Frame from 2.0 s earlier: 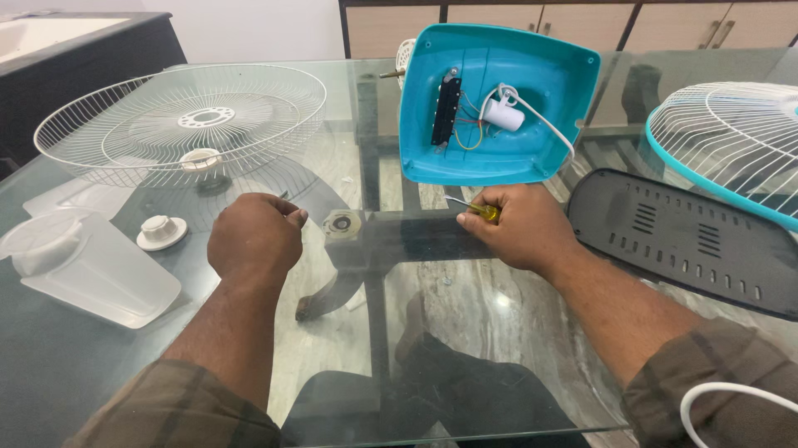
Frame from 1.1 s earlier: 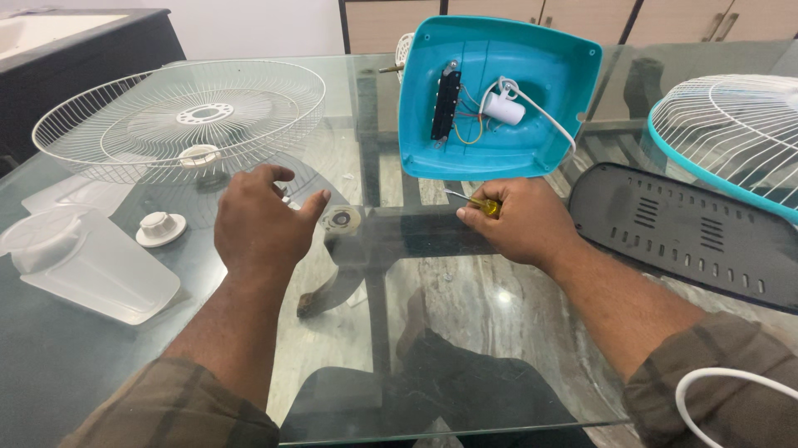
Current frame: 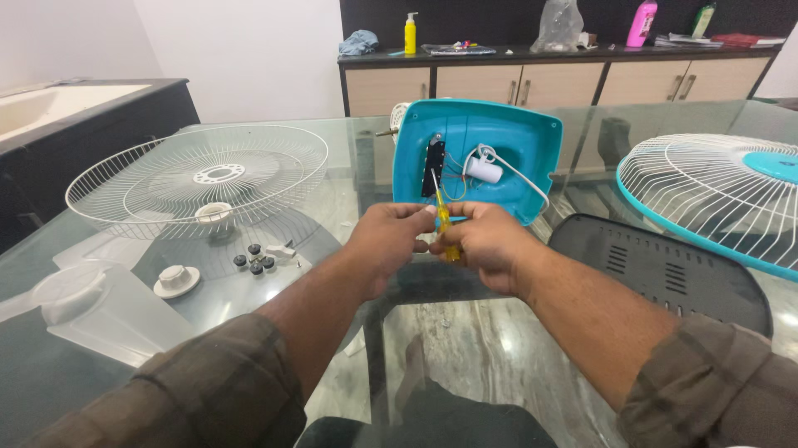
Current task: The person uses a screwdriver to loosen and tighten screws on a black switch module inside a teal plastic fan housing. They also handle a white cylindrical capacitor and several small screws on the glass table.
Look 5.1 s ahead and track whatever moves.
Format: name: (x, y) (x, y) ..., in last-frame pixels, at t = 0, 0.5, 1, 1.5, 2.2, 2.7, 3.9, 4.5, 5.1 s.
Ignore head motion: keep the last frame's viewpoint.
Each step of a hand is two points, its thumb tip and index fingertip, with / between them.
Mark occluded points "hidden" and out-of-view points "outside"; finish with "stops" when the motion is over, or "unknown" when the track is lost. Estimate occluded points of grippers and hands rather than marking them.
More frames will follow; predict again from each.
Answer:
yellow-handled screwdriver: (444, 219) (444, 176) (441, 172) (442, 170) (444, 171) (441, 170) (444, 165) (449, 155) (435, 175)
left hand: (433, 212)/(439, 218) (444, 178)/(455, 192) (441, 170)/(448, 191) (442, 171)/(450, 212) (443, 172)/(456, 199) (437, 167)/(458, 184) (444, 167)/(452, 182) (463, 153)/(464, 184) (423, 181)/(439, 197)
right hand: (440, 241)/(434, 219) (441, 186)/(430, 186) (441, 177)/(432, 183) (438, 170)/(432, 180) (446, 157)/(447, 181) (452, 160)/(445, 178) (444, 144)/(457, 167) (449, 147)/(449, 164) (441, 163)/(432, 185)

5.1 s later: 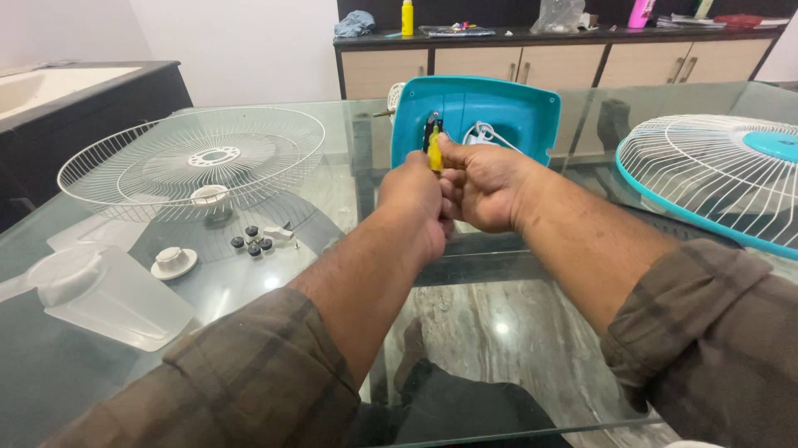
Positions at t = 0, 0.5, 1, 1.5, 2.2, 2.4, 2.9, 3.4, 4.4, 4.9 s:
yellow-handled screwdriver: (434, 149) (436, 143) (438, 140) (440, 142) (445, 142) (447, 141) (448, 141) (449, 143) (473, 141) (474, 142)
left hand: (423, 156)/(439, 171) (434, 154)/(448, 188) (439, 152)/(455, 187) (445, 152)/(456, 188) (446, 158)/(464, 186) (448, 155)/(468, 186) (456, 132)/(464, 171) (454, 138)/(470, 172) (440, 133)/(452, 174) (405, 154)/(392, 119)
right hand: (441, 137)/(431, 161) (444, 151)/(435, 169) (442, 146)/(432, 159) (447, 148)/(433, 160) (448, 145)/(439, 158) (449, 142)/(443, 157) (448, 123)/(455, 149) (441, 133)/(449, 144) (474, 129)/(461, 140) (473, 138)/(469, 143)

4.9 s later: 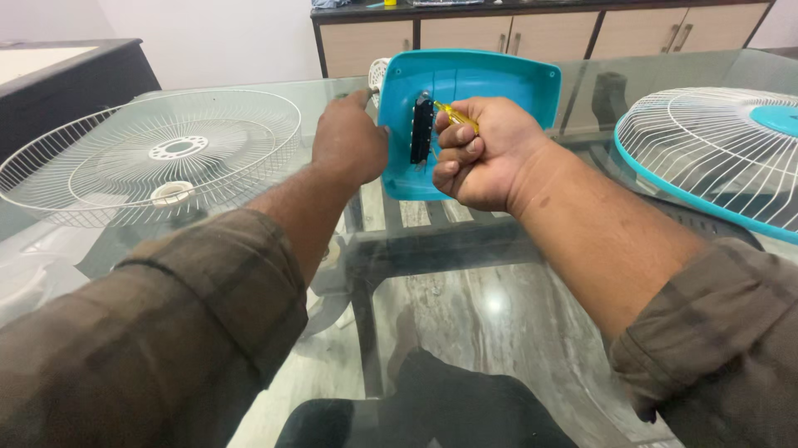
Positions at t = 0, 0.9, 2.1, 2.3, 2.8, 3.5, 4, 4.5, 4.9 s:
yellow-handled screwdriver: (455, 116) (445, 113) (439, 134) (446, 123) (446, 116) (440, 113) (443, 114) (440, 132) (433, 136)
left hand: (383, 131)/(367, 93) (372, 140)/(376, 122) (429, 108)/(432, 126) (396, 92)/(368, 97) (364, 136)/(378, 120) (366, 141)/(378, 118) (430, 104)/(430, 131) (435, 108)/(436, 125) (409, 114)/(399, 134)
right hand: (454, 111)/(449, 117) (449, 123)/(471, 133) (453, 119)/(436, 148) (459, 116)/(439, 132) (452, 105)/(449, 127) (438, 124)/(452, 112) (440, 118)/(454, 112) (418, 157)/(442, 136) (451, 139)/(428, 149)

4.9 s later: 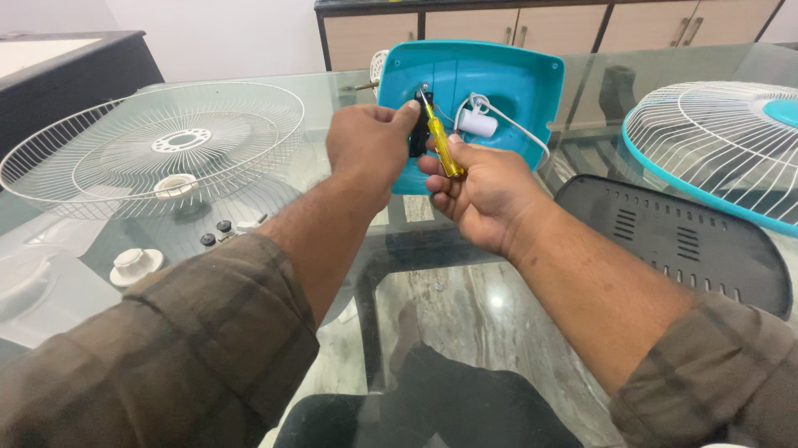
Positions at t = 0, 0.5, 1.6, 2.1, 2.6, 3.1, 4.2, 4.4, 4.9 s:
yellow-handled screwdriver: (438, 133) (442, 134) (447, 115) (443, 114) (450, 114) (453, 116) (436, 120) (440, 117) (442, 108)
left hand: (413, 111)/(403, 131) (381, 134)/(374, 106) (364, 127)/(378, 94) (365, 133)/(379, 96) (363, 133)/(376, 95) (389, 124)/(358, 78) (421, 95)/(432, 107) (379, 99)/(351, 94) (359, 120)/(377, 102)
right hand: (456, 136)/(432, 146) (457, 136)/(430, 148) (452, 107)/(443, 126) (439, 120)/(458, 117) (449, 121)/(454, 108) (449, 124)/(451, 106) (436, 125)/(424, 138) (453, 112)/(435, 136) (454, 114)/(454, 139)

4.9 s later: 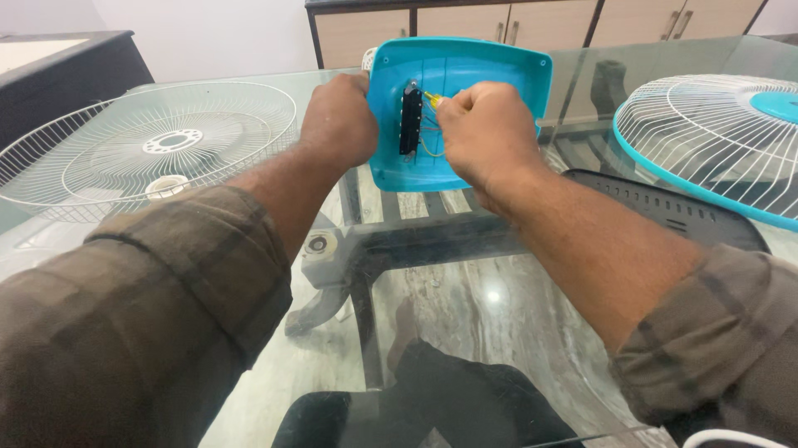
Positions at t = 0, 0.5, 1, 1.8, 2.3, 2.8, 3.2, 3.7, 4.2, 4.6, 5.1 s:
yellow-handled screwdriver: (436, 101) (443, 101) (443, 102) (424, 117) (425, 115) (442, 113) (436, 120) (441, 126) (441, 120) (433, 114) (436, 131)
left hand: (354, 115)/(371, 97) (353, 122)/(370, 101) (418, 91)/(415, 118) (416, 86)/(428, 101) (364, 120)/(367, 93) (362, 119)/(369, 101) (365, 122)/(369, 89) (440, 99)/(432, 123) (423, 91)/(429, 106) (418, 92)/(426, 103) (436, 94)/(427, 111)
right hand: (448, 107)/(449, 132) (441, 110)/(454, 97) (436, 106)/(447, 94) (442, 106)/(416, 110) (436, 102)/(422, 125) (452, 138)/(466, 126) (441, 152)/(458, 149) (431, 155)/(456, 145) (458, 108)/(422, 126) (445, 103)/(428, 115) (436, 108)/(422, 126)

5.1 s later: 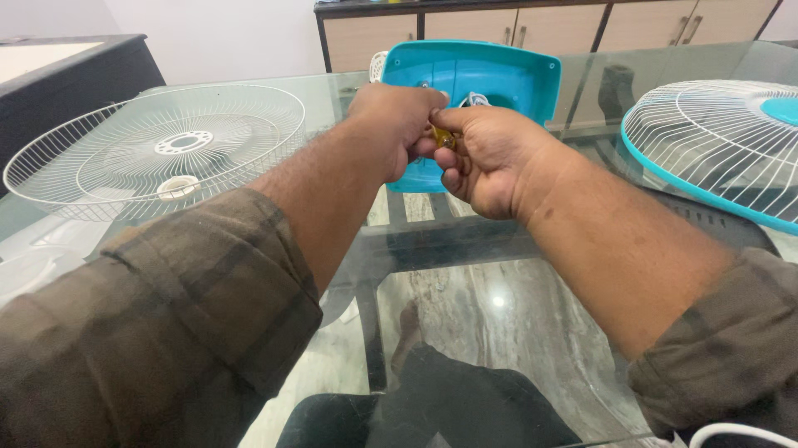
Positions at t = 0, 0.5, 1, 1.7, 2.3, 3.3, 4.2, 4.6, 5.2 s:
yellow-handled screwdriver: (440, 132) (435, 124) (442, 119) (435, 104) (443, 108) (432, 123) (425, 127) (421, 121) (431, 136)
left hand: (440, 95)/(430, 111) (430, 89)/(431, 109) (433, 93)/(436, 111) (423, 79)/(432, 97) (427, 88)/(449, 99) (419, 100)/(429, 117) (421, 93)/(433, 116) (415, 93)/(434, 106) (437, 93)/(437, 114)
right hand: (440, 109)/(426, 127) (445, 110)/(425, 126) (445, 110)/(439, 126) (452, 97)/(433, 109) (461, 94)/(445, 103) (444, 110)/(417, 137) (428, 119)/(416, 142) (444, 111)/(416, 133) (432, 123)/(427, 141)

